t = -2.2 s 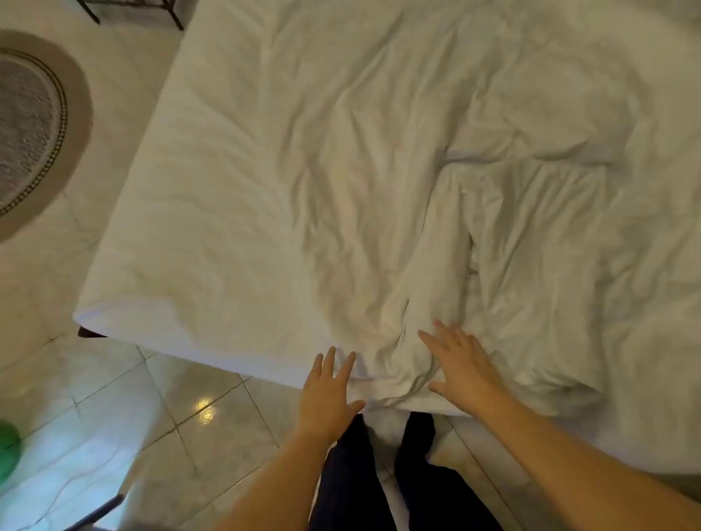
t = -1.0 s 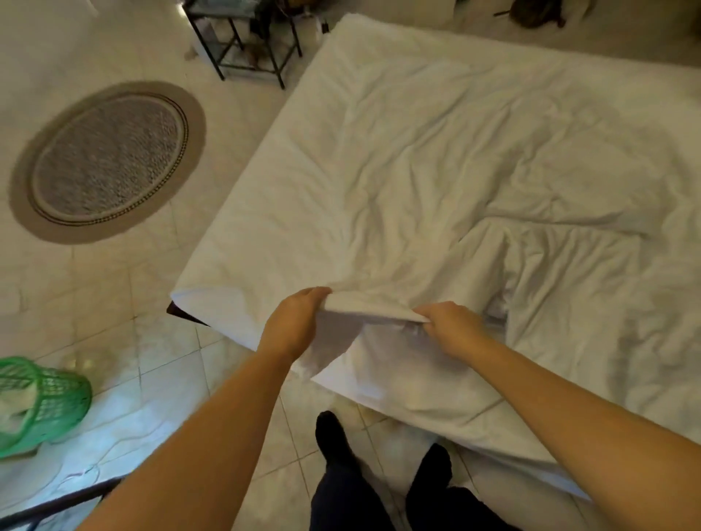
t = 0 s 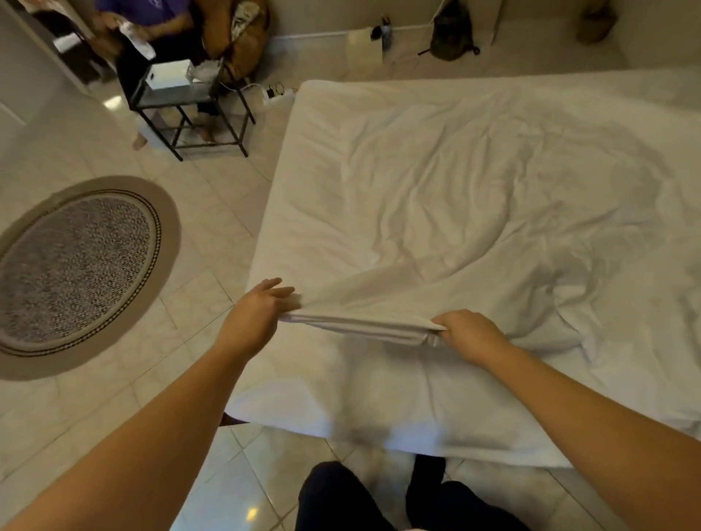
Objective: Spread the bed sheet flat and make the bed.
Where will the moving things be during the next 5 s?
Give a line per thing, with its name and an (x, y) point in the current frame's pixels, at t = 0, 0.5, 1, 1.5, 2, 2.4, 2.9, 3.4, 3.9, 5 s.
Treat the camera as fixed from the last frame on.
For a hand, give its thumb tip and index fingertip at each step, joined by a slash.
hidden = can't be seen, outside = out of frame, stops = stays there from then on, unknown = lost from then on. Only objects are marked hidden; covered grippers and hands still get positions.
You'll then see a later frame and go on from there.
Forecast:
white top sheet: (537, 224) (441, 224) (368, 242) (363, 267) (380, 282) (383, 286) (372, 285) (496, 243) stops
left hand: (262, 312)/(296, 304) (163, 313)/(213, 297) (149, 395)/(189, 372) (201, 353)/(203, 349) (249, 292)/(255, 299) (270, 307)/(272, 311) (229, 288)/(225, 276) (253, 363)/(260, 341) (262, 357)/(270, 339) (507, 408)/(508, 369)
right hand: (438, 332)/(431, 339) (336, 338)/(332, 339) (290, 392)/(296, 381) (289, 388)/(294, 370) (294, 391)/(302, 365) (295, 392)/(304, 364) (291, 390)/(300, 362) (296, 394)/(303, 367) (329, 385)/(344, 359) (679, 510)/outside

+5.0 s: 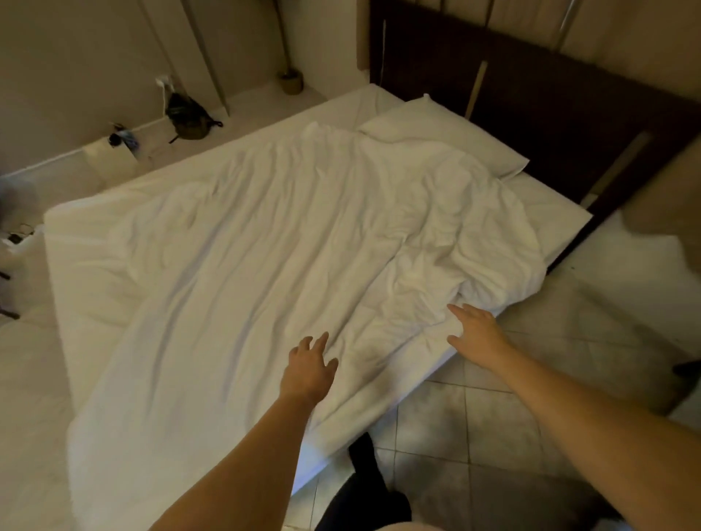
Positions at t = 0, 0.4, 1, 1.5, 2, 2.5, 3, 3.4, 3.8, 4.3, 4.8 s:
white top sheet: (307, 257) (307, 257) (307, 257) (307, 257) (307, 257) (396, 225) (410, 201) (461, 172) (465, 180) (448, 189) (443, 194)
left hand: (335, 358)/(324, 332) (390, 302)/(379, 284) (450, 255)/(435, 238) (489, 263)/(464, 244) (495, 270)/(466, 245) (469, 289)/(460, 275) (499, 260)/(493, 249) (551, 238)/(545, 228) (565, 245)/(543, 242) (552, 203)/(529, 205) (519, 162)/(485, 187)
right hand: (446, 339)/(452, 306) (486, 299)/(492, 276) (540, 247)/(542, 227) (550, 226)/(547, 210) (527, 224)/(530, 206) (521, 229)/(519, 227) (527, 212)/(527, 216) (573, 140)/(578, 147) (572, 157)/(569, 159) (579, 194)/(576, 195) (569, 212)/(571, 215)

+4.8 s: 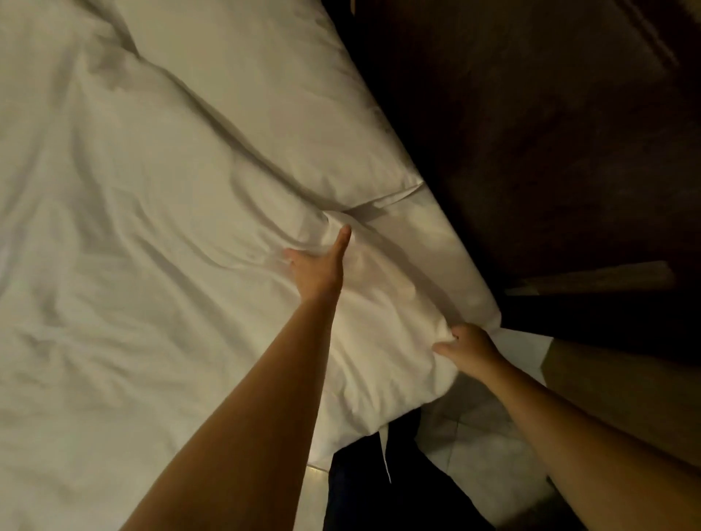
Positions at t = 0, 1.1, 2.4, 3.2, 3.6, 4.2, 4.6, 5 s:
white top sheet: (153, 285) (197, 288) (178, 292) (199, 310) (196, 286) (38, 324) (51, 292) (51, 292)
left hand: (348, 226)/(287, 253) (325, 231)/(328, 250) (344, 289)/(345, 285) (396, 213)/(398, 219) (456, 242)/(440, 231) (378, 294)/(365, 283) (242, 404)/(187, 357) outside
right hand: (434, 347)/(441, 347) (462, 330)/(463, 335) (390, 365)/(405, 327) (486, 329)/(482, 331) (502, 312)/(504, 300) (493, 335)/(508, 290) (482, 360)/(497, 300) (321, 414)/(346, 334)

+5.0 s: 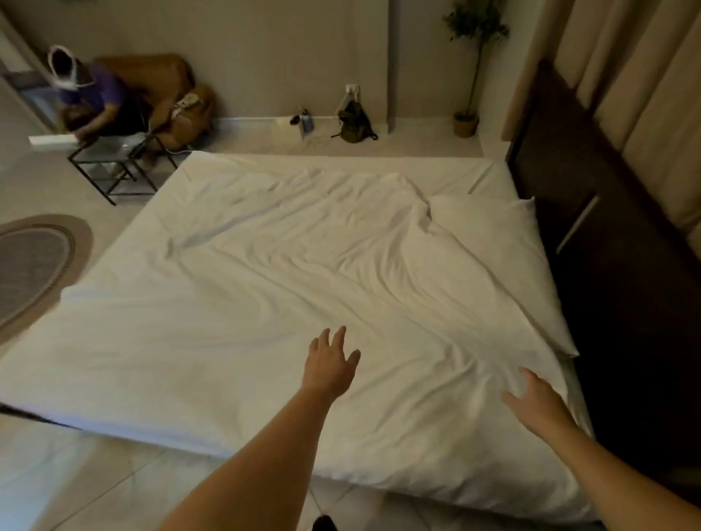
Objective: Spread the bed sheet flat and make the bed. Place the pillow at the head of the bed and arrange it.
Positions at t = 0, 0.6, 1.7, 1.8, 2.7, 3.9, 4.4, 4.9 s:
white pillow: (504, 257) (504, 257) (504, 257) (504, 257) (492, 257) (537, 207) (522, 181) (395, 246)
left hand: (357, 349)/(339, 325) (188, 359)/(178, 342) (434, 285)/(420, 274) (453, 275)/(440, 264) (494, 249)/(458, 244) (522, 165)/(526, 178) (505, 119)/(512, 139) (364, 186)/(373, 198)
right hand: (500, 393)/(522, 372) (354, 350)/(377, 328) (511, 292)/(521, 280) (521, 287)/(532, 277) (515, 275)/(538, 260) (583, 176)/(582, 172) (584, 128)/(579, 122) (428, 197)/(424, 194)

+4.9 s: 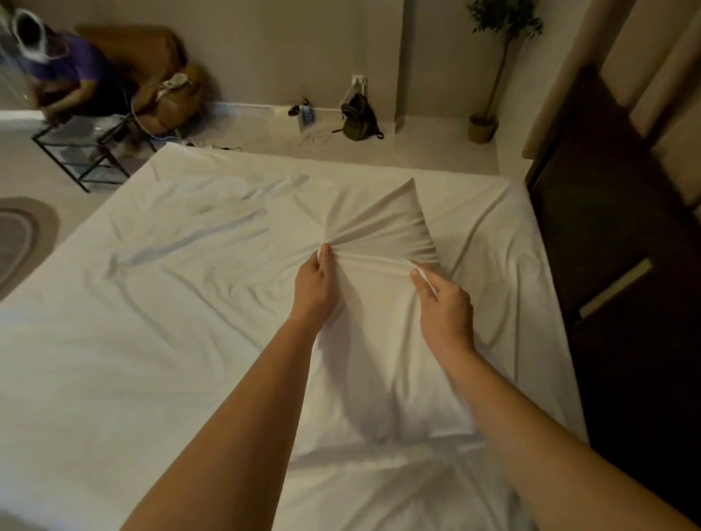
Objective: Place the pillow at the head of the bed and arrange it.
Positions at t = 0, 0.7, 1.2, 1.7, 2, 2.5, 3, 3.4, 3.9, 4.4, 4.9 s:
white pillow: (372, 312) (267, 360) stops
left hand: (323, 246)/(340, 259) (218, 376)/(228, 368) (199, 361)/(202, 359) (127, 412)/(115, 387) (46, 451)/(35, 418) outside outside outside outside outside outside
right hand: (415, 274)/(411, 264) (278, 395)/(291, 383) (273, 373)/(293, 362) (250, 385)/(279, 356) (208, 395)/(242, 360) (60, 419)/(117, 373) outside outside outside outside outside

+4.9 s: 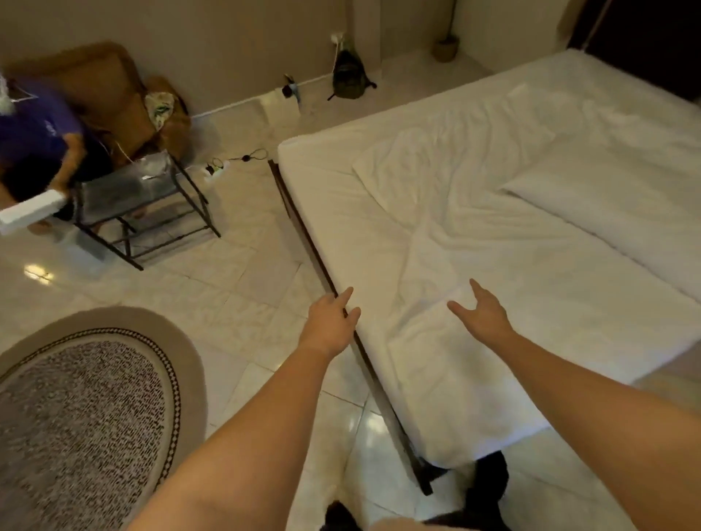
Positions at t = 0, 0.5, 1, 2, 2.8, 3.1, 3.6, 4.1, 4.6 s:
white top sheet: (526, 235) (526, 235) (526, 235) (526, 235) (526, 235) (526, 235) (478, 226) (444, 194) (419, 197)
left hand: (355, 306)/(347, 287) (301, 280)/(301, 262) (295, 207)/(296, 197) (327, 142)/(336, 135) (362, 163)/(379, 152) (369, 171)/(383, 163) (359, 152)/(369, 155) (321, 123)/(331, 126) (290, 137)/(299, 143)
right hand: (448, 303)/(473, 283) (402, 297)/(436, 282) (386, 236)/(417, 229) (363, 181)/(390, 197) (367, 178)/(388, 173) (376, 180)/(397, 180) (370, 163)/(372, 169) (330, 141)/(335, 147) (303, 155)/(304, 165)

